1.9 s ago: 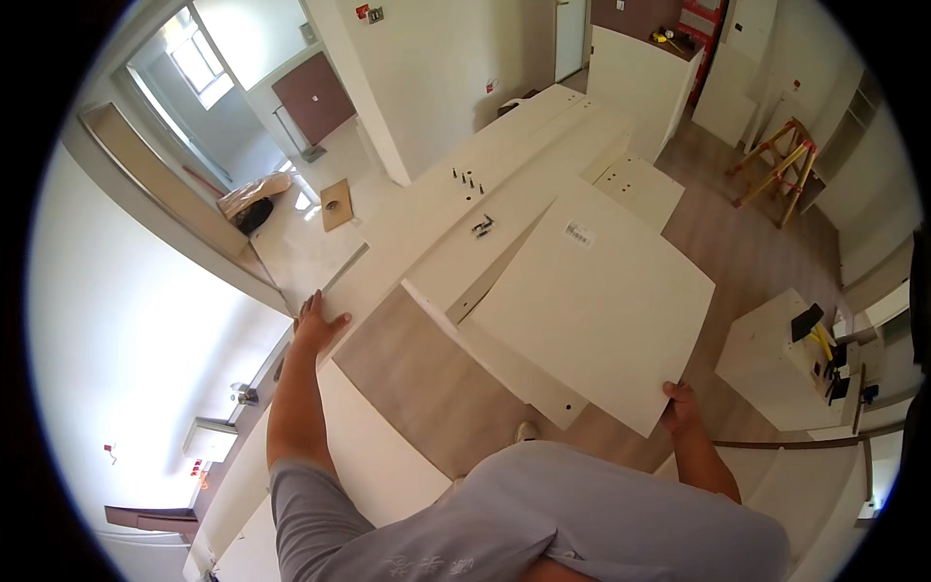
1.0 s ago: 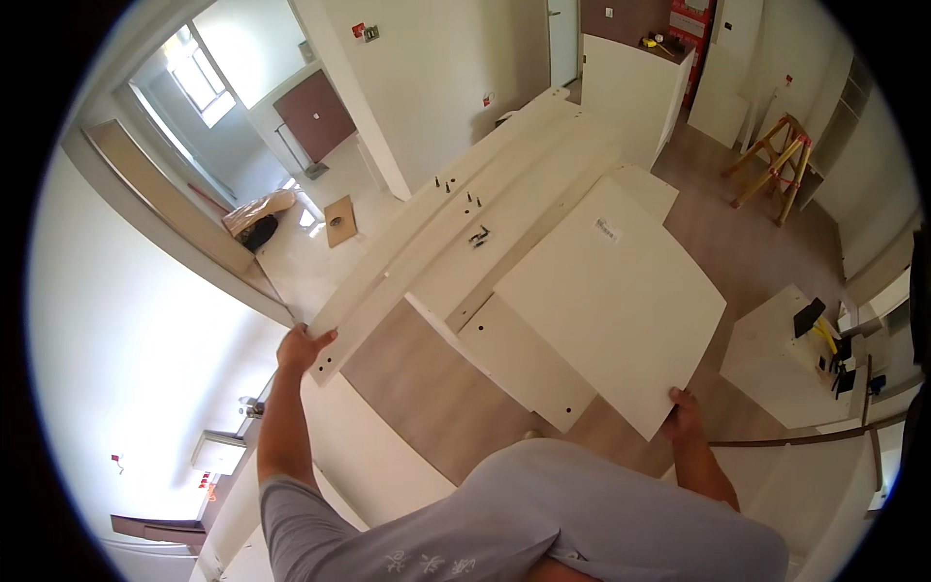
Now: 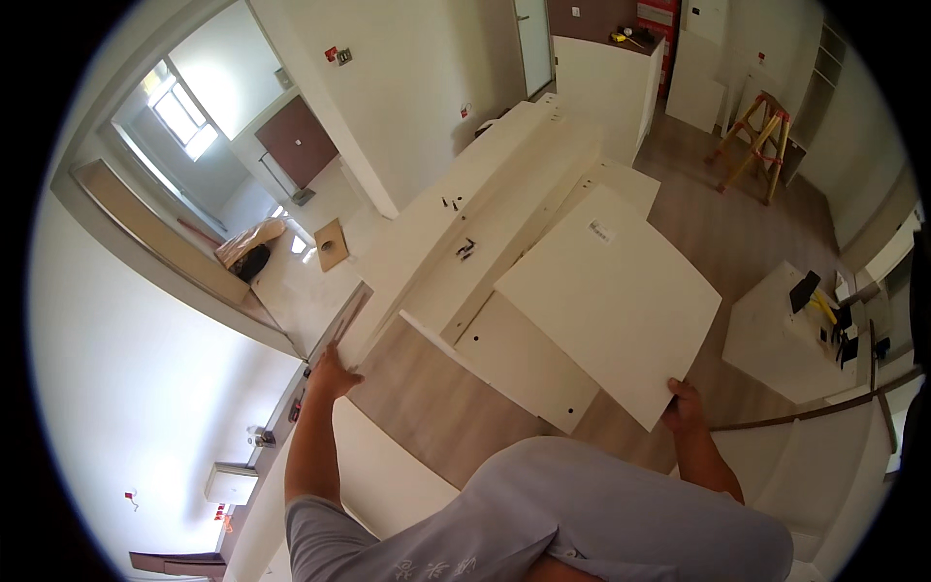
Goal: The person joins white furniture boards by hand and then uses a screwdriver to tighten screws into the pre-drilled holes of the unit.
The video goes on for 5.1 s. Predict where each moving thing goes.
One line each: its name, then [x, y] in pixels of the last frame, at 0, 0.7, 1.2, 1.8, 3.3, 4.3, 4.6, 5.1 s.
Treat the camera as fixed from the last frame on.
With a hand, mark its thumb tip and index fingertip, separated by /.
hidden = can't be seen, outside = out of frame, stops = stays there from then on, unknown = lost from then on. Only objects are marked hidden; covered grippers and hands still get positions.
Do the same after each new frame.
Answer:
square white panel with label: [611, 298] [585, 236] [548, 197] [545, 185] [545, 185] hidden hidden hidden
long narrow white board with bolts: [439, 215] [426, 186] [432, 175] [443, 222] outside outside outside outside
long narrow white board with bolts: [449, 226] [440, 198] [448, 186] [453, 233] [357, 496] [232, 519] [264, 561] [271, 565]
left hand: [360, 378]/[334, 350] [307, 355]/[291, 324] [303, 360]/[283, 325] [361, 415]/[324, 389] outside outside outside outside
right hand: [671, 380]/[661, 360] [630, 288]/[624, 278] [569, 224]/[566, 237] [467, 203]/[436, 206] outside/[355, 562] [264, 568]/[262, 560] [277, 575]/[273, 566] [283, 571]/[278, 565]

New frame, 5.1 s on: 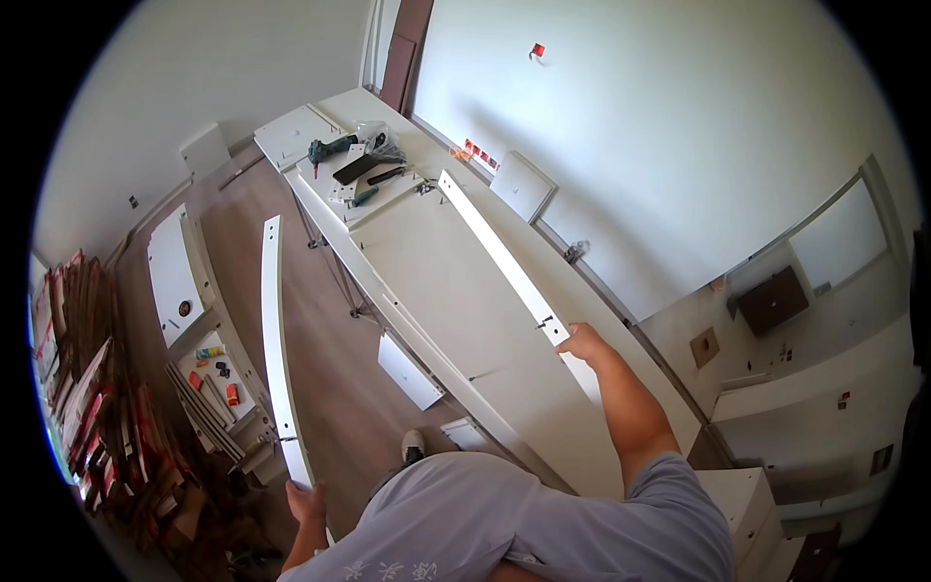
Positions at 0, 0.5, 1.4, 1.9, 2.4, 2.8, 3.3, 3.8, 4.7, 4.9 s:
long narrow white board with bolts: [276, 371] [282, 366] [286, 406] [283, 378] [278, 372] [275, 368] [356, 302] [502, 355] [535, 349] [535, 349]
long narrow white board with bolts: [541, 313] [539, 312] [558, 311] [567, 302] [563, 293] [612, 346] [584, 413] [645, 395] [638, 434] [633, 389]
left hand: [320, 485]/[293, 479] [319, 476]/[295, 471] [310, 510]/[285, 505] [309, 489]/[282, 482] [310, 478]/[281, 471] [304, 478]/[272, 469] [305, 414]/[282, 391] [428, 350]/[439, 320] [529, 393]/[561, 361] [526, 418]/[544, 364]
right hand: [558, 351]/[558, 339] [555, 349]/[557, 338] [577, 336]/[580, 321] [584, 327]/[589, 310] [683, 292]/[673, 270] [685, 316]/[669, 300] [669, 445]/[671, 432] [633, 541]/[646, 531] [690, 486]/[692, 467] [638, 400]/[632, 388]

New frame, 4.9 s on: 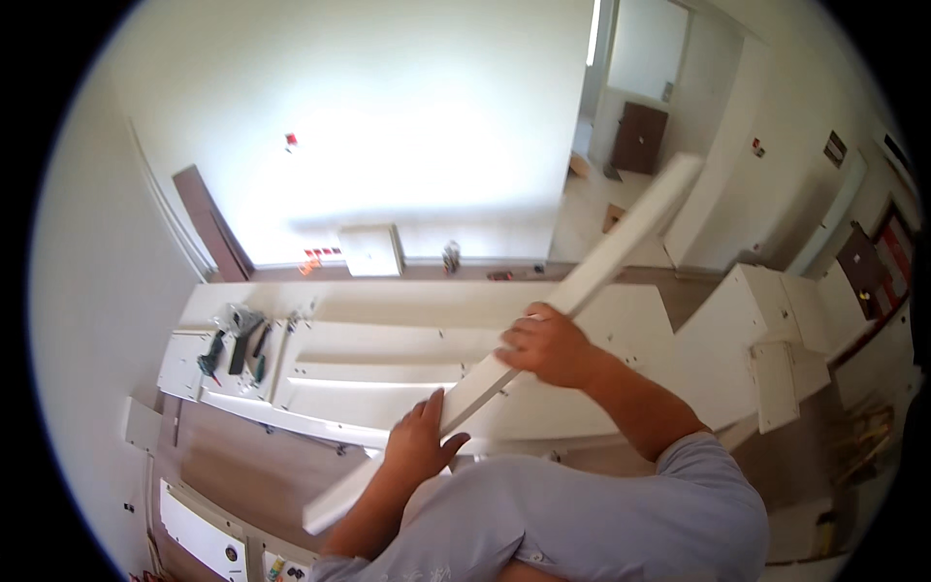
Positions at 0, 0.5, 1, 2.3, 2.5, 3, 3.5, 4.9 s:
long narrow white board with bolts: [429, 372] [429, 372] [429, 372] [429, 372] [429, 372] [429, 372] [429, 372] [495, 355]
long narrow white board with bolts: [516, 349] [268, 333] [361, 397] [418, 453] [414, 446] [419, 438] [442, 433] [414, 435]
left hand: [463, 438]/[438, 391] [299, 351]/[301, 354] [378, 388]/[388, 392] [451, 455]/[458, 465] [437, 491]/[440, 498] [424, 513]/[426, 517] [423, 501]/[423, 505] [507, 442]/[499, 436]
right hand: [524, 356]/[508, 352] [445, 444]/[429, 401] [566, 433]/[556, 421] [625, 427]/[618, 414] [621, 431]/[616, 419] [621, 429]/[618, 419] [619, 434]/[616, 425] [654, 333]/[652, 328]

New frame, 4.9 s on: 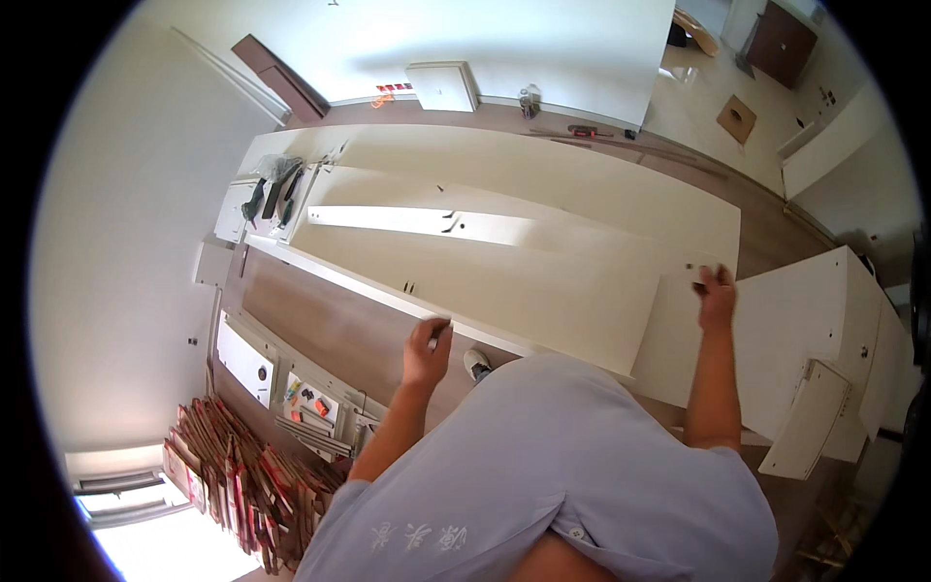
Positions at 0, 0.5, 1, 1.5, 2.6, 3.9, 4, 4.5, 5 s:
long narrow white board with bolts: [473, 227] [653, 266] outside [409, 153] [443, 203] [436, 190] [442, 179] [449, 178] [451, 187]
left hand: [449, 333]/[444, 322] [589, 274]/[599, 221] [536, 116]/[449, 32] [359, 145]/[367, 149] [419, 195]/[429, 200] [404, 220]/[402, 218] [421, 257]/[421, 249] [445, 451]/[446, 449] [432, 397]/[431, 394]
right hand: [707, 270]/[710, 262] [896, 396]/[911, 360] [664, 270]/[669, 235] [631, 323]/[631, 298] [587, 301]/[591, 276] [598, 254]/[601, 230] [615, 237]/[619, 220] [619, 224]/[617, 217] [636, 232]/[635, 228]

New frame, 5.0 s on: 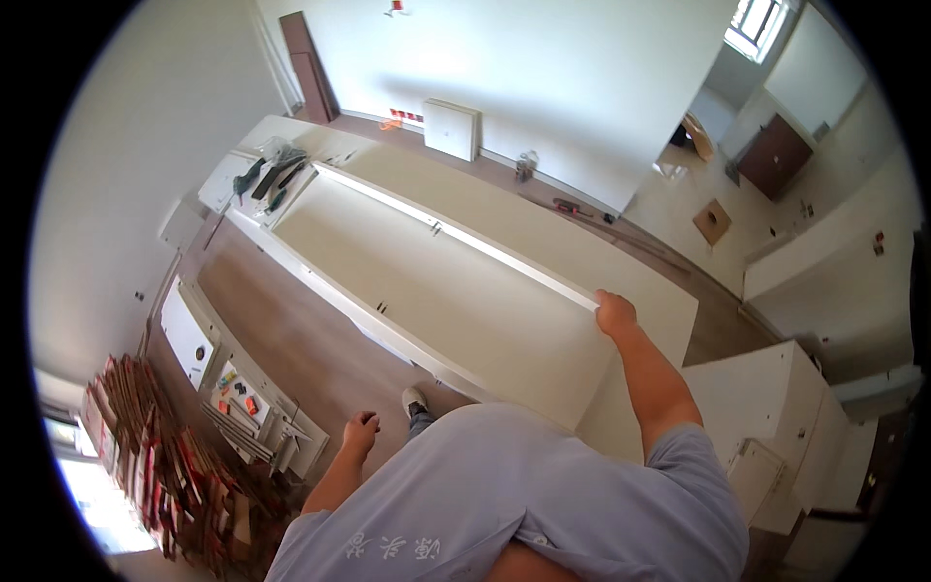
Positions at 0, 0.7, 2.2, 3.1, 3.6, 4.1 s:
left hand: [376, 420]/[375, 417] [380, 439]/[376, 437] [310, 511]/[311, 514] [263, 388]/[267, 394] [261, 225]/[258, 219] [271, 203]/[267, 193]
right hand: [603, 307]/[602, 303] [614, 348]/[618, 322] [594, 415]/[593, 419] [525, 383]/[536, 383] [444, 349]/[463, 352] [361, 417]/[377, 421]

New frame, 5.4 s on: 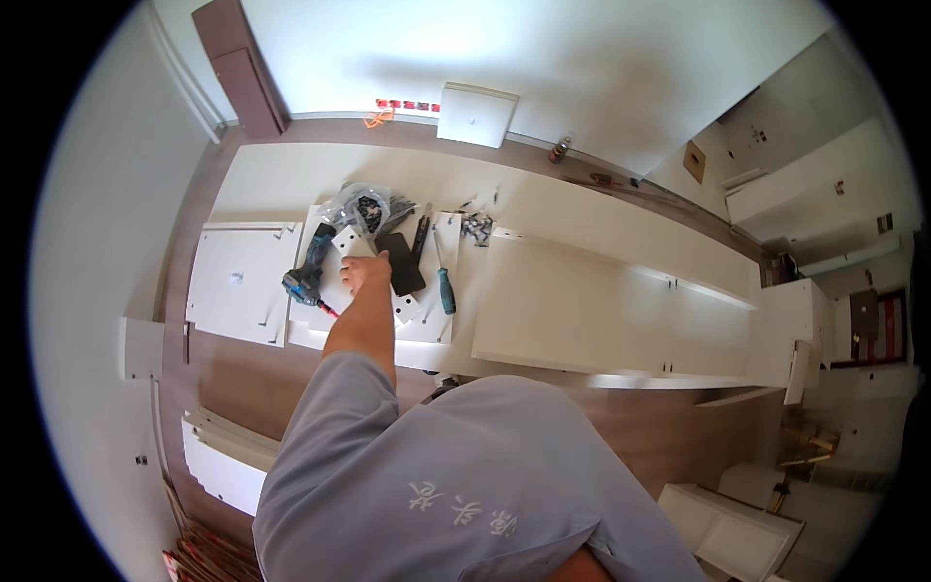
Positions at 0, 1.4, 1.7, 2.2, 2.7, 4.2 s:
short white board with holes: [375, 271] [571, 292] [645, 314] [676, 329] [681, 321] [668, 312]
left hand: [383, 254]/[346, 264] [552, 264]/[555, 252] [528, 293]/[518, 283] [496, 244]/[500, 227] [503, 221]/[504, 212] [547, 279]/[550, 256]
right hand: [603, 456]/[604, 454] [589, 352]/[585, 326] [651, 355]/[651, 351] [677, 365]/[682, 363] [683, 360]/[688, 355] [666, 347]/[673, 341]

